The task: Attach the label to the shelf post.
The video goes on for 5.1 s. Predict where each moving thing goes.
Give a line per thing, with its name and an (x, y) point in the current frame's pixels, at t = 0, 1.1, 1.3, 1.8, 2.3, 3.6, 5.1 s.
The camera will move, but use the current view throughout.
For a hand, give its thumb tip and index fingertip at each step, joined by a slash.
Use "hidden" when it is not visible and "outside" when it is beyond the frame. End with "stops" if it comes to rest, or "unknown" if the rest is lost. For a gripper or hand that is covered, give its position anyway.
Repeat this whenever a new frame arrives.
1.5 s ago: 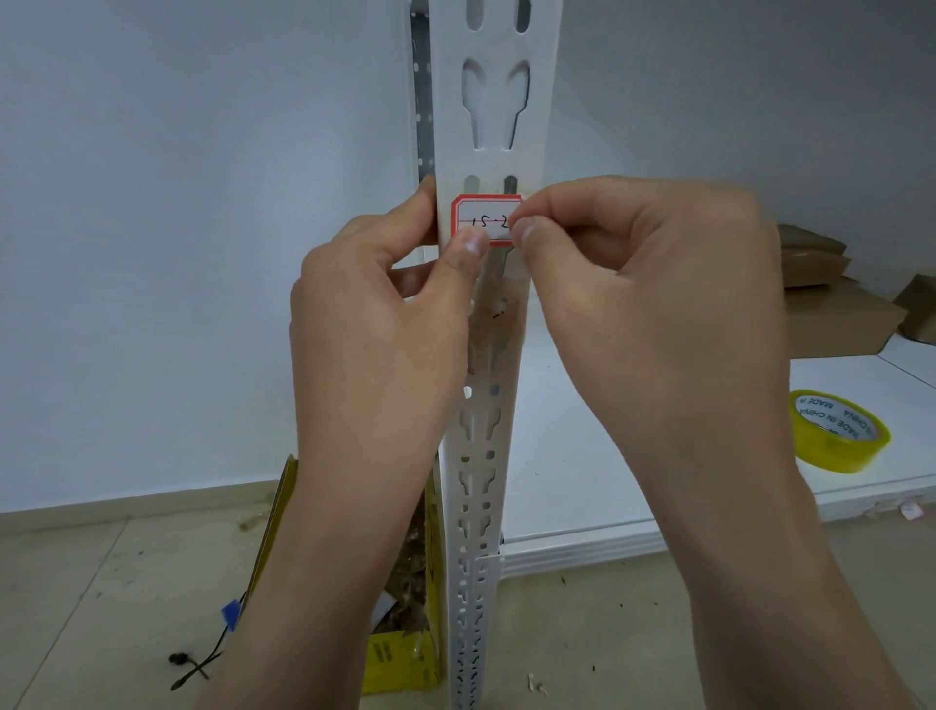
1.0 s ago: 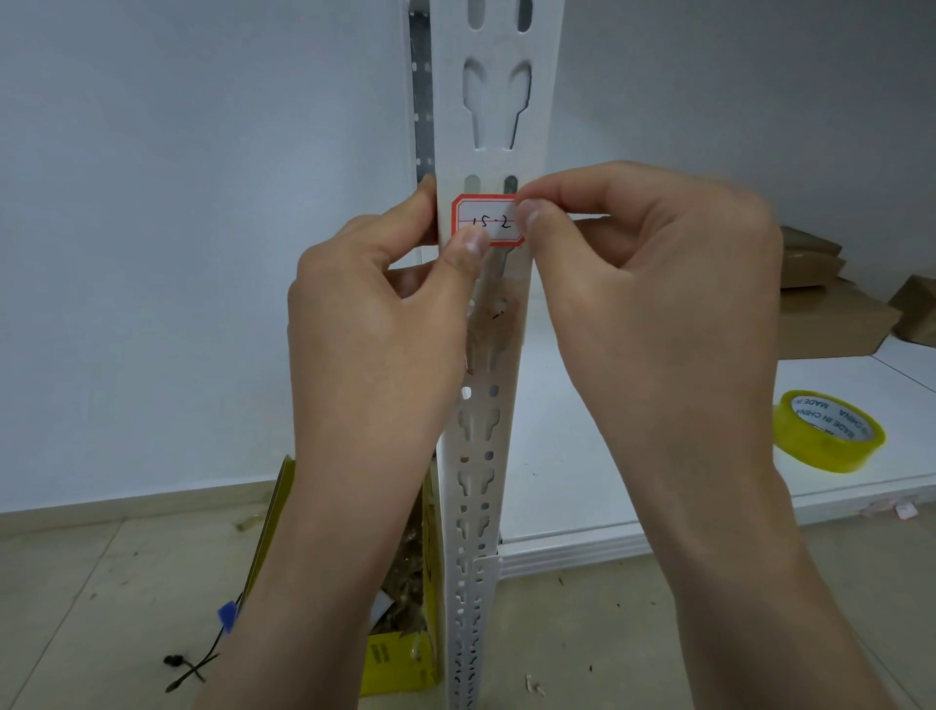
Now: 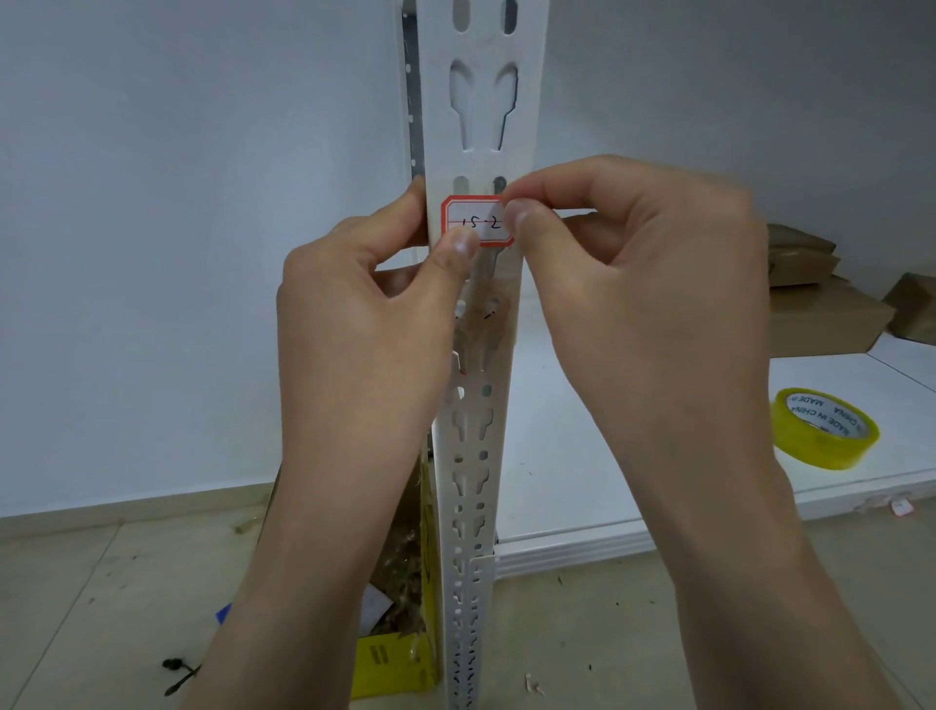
right hand: (519, 191)/(505, 192) (511, 172)/(538, 162) (529, 172)/(537, 163) (522, 209)/(522, 195) (518, 202)/(522, 198) (513, 181)/(511, 195) (491, 173)/(507, 195)

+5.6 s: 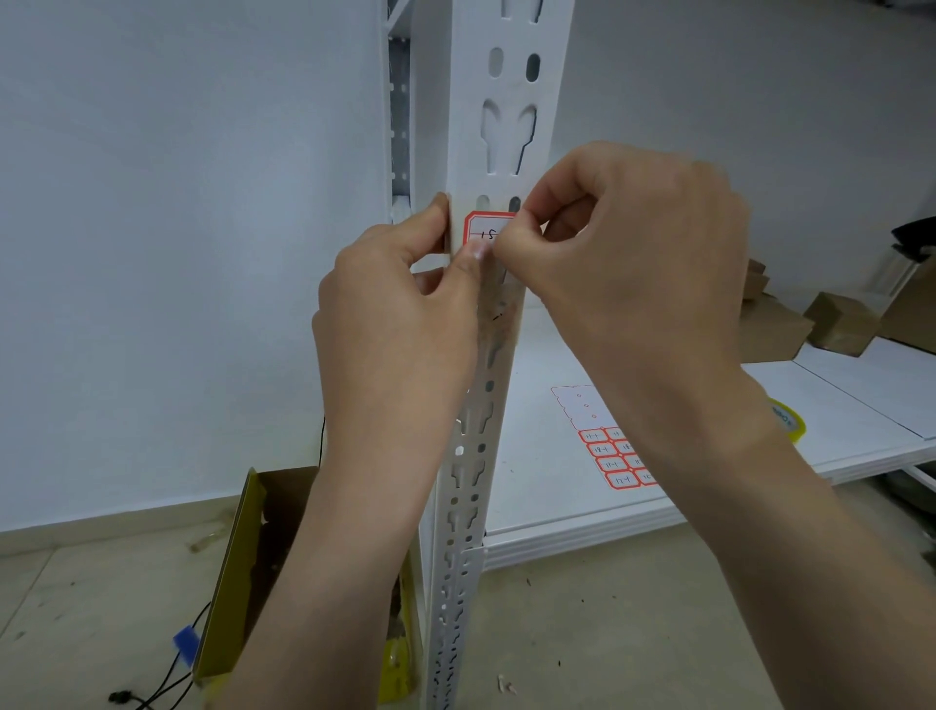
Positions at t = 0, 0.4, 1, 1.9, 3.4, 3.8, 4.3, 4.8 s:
right hand: (504, 187)/(526, 197) (534, 215)/(541, 238) (522, 207)/(523, 224) (520, 207)/(532, 227) (521, 205)/(530, 196) (507, 209)/(512, 208) (494, 214)/(510, 219) (509, 208)/(509, 177)

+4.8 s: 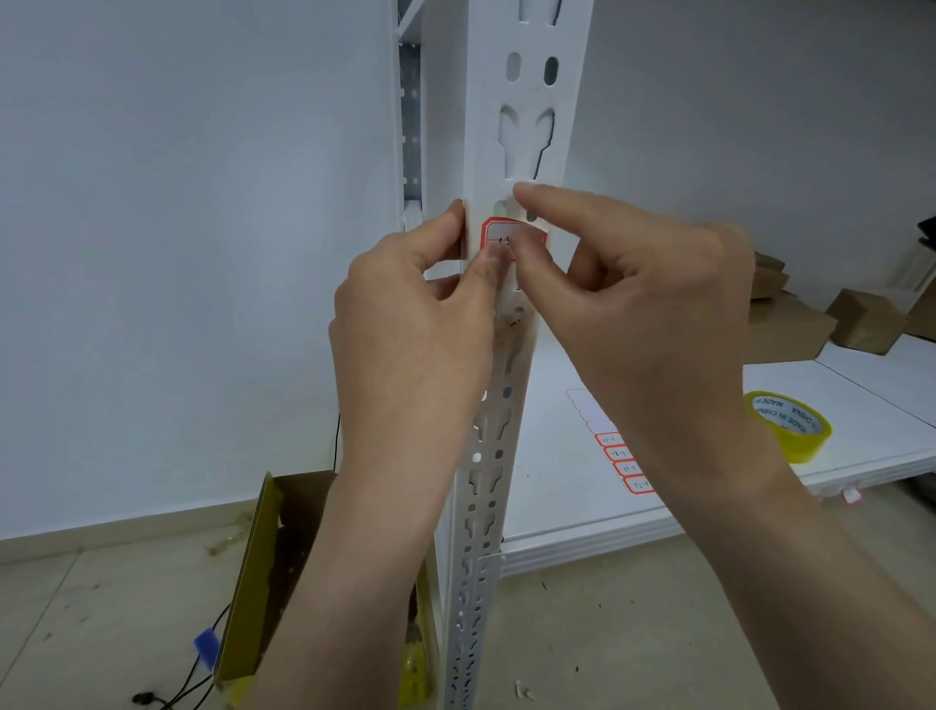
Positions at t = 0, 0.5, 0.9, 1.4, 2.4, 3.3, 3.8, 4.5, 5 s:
left hand: (498, 226)/(481, 195) (497, 224)/(485, 201) (494, 227)/(477, 196) (505, 225)/(503, 208) (503, 227)/(444, 178) (493, 215)/(470, 208) (494, 215)/(482, 212) (501, 229)/(472, 206) (497, 228)/(467, 231)
right hand: (528, 213)/(528, 182) (513, 217)/(518, 225) (514, 216)/(518, 227) (522, 214)/(518, 181) (524, 230)/(512, 231) (562, 279)/(570, 222) (546, 277)/(568, 219) stops

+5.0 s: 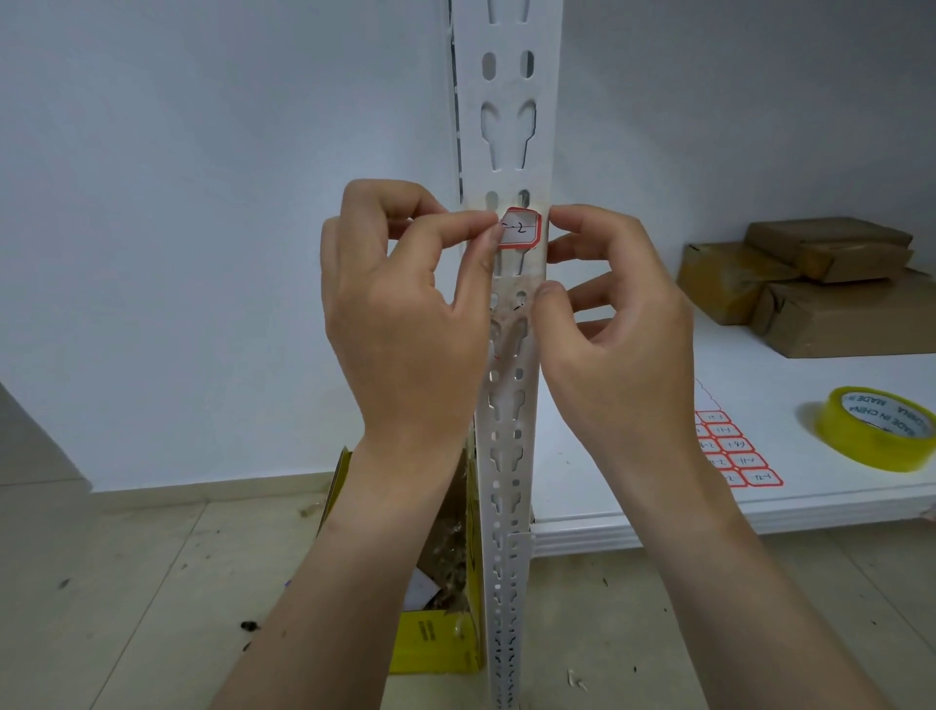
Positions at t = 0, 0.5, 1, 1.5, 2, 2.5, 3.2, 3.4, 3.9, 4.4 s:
red-bordered label marked 15-2: (516, 227) (520, 229) (522, 227) (522, 228) (523, 230) (525, 232) (528, 234) (529, 235) (532, 241) (538, 248)
left hand: (488, 217)/(466, 221) (490, 225)/(474, 228) (495, 233)/(476, 236) (496, 238)/(480, 238) (500, 245)/(484, 245) (502, 253)/(492, 251) (515, 262)/(507, 256) (516, 265)/(511, 259) (519, 272)/(514, 268) (525, 278)/(520, 273)
right hand: (537, 266)/(559, 207) (531, 266)/(558, 205) (535, 268)/(558, 207) (538, 270)/(559, 209) (538, 266)/(559, 208) (538, 265)/(556, 208) (539, 264)/(558, 208) (541, 263)/(556, 209) (548, 269)/(563, 207) (559, 259)/(563, 210)

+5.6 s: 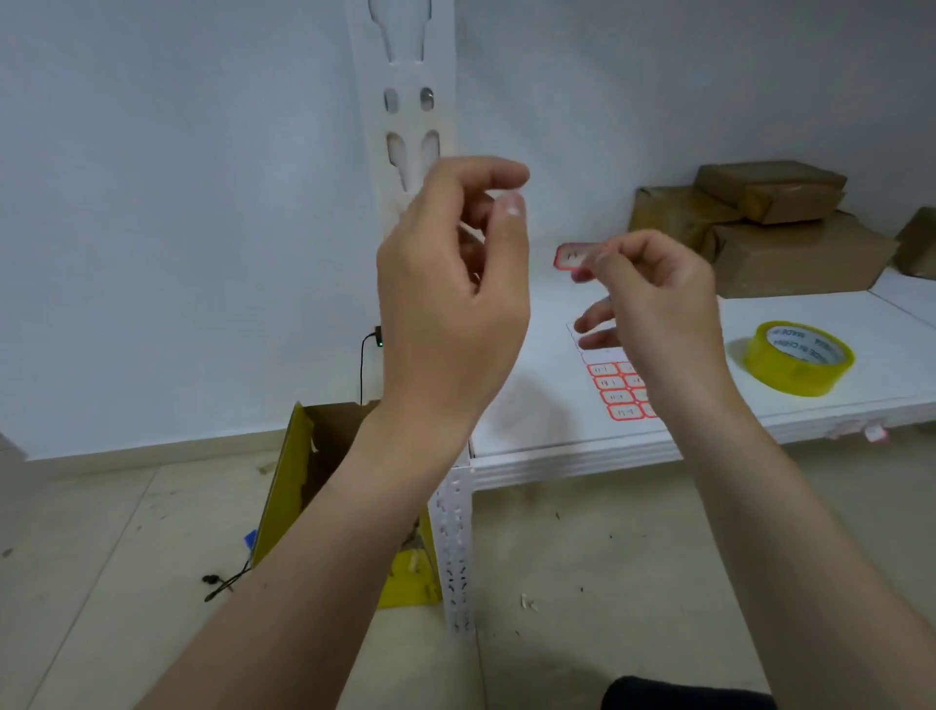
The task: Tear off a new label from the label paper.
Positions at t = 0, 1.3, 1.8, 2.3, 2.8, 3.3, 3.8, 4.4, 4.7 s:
red-bordered label marked 15-2: (581, 256) hidden (550, 412) stops
sheet of red-bordered labels: (614, 372) (614, 372) (646, 377) (657, 370) (623, 329) (641, 328) (660, 355) (653, 344) (659, 341)
red-bordered label marked 15-1: hidden (661, 354) (652, 369) (652, 377) (615, 291) (643, 306) (635, 322) hidden hidden
left hand: (496, 204)/(513, 186) (560, 334)/(570, 297) (610, 376)/(606, 346) (597, 316)/(599, 302) (559, 292)/(571, 311) (574, 299)/(515, 265) (619, 343)/(605, 345) (597, 312)/(607, 322) (600, 310)/(613, 321)
right hand: (596, 256)/(590, 269) (579, 375)/(590, 355) (639, 394)/(659, 384) (652, 395)/(649, 393) (665, 346)/(639, 348) (668, 325)/(655, 323) (672, 306)/(674, 273) (624, 317)/(619, 310) (636, 310)/(629, 312)

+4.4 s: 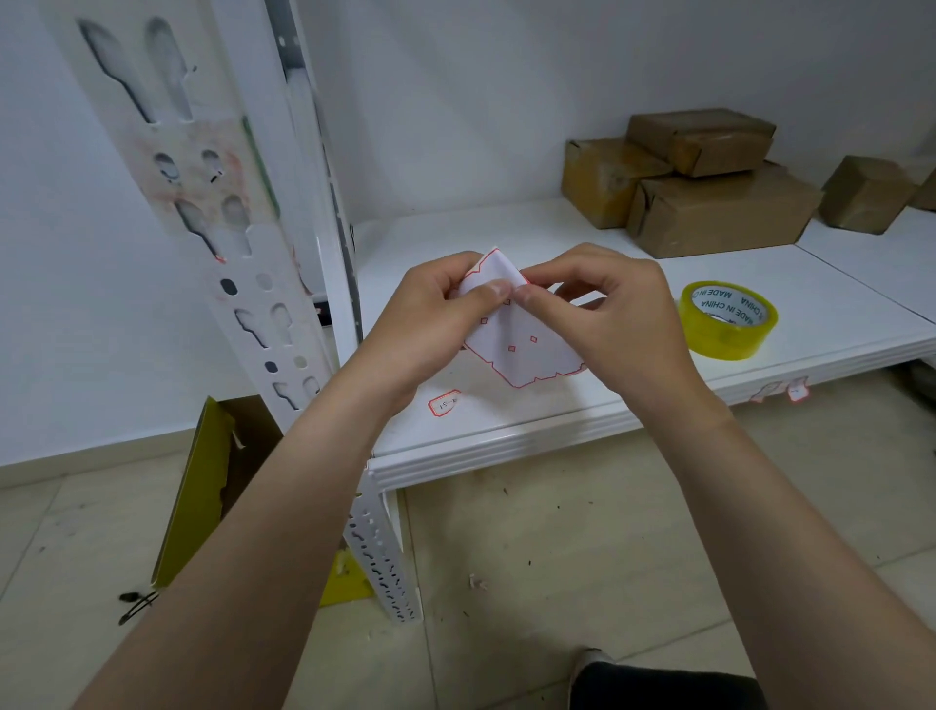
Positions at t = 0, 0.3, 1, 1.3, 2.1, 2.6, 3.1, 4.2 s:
red-bordered label marked 15-1: hidden hidden (509, 255) (504, 259) (508, 265) (511, 268) (549, 262) (564, 249)
left hand: (496, 283)/(509, 294) (498, 280)/(514, 292) (481, 279)/(495, 293) (477, 281)/(491, 299) (478, 286)/(499, 293) (482, 289)/(509, 292) (487, 294)/(500, 311) (491, 312)/(456, 301)
right hand: (523, 288)/(518, 279) (537, 279)/(527, 281) (597, 250)/(582, 266) (596, 281)/(583, 231) (569, 276)/(554, 246) (528, 281)/(519, 282) (559, 257)/(554, 267) (571, 235)/(570, 257)

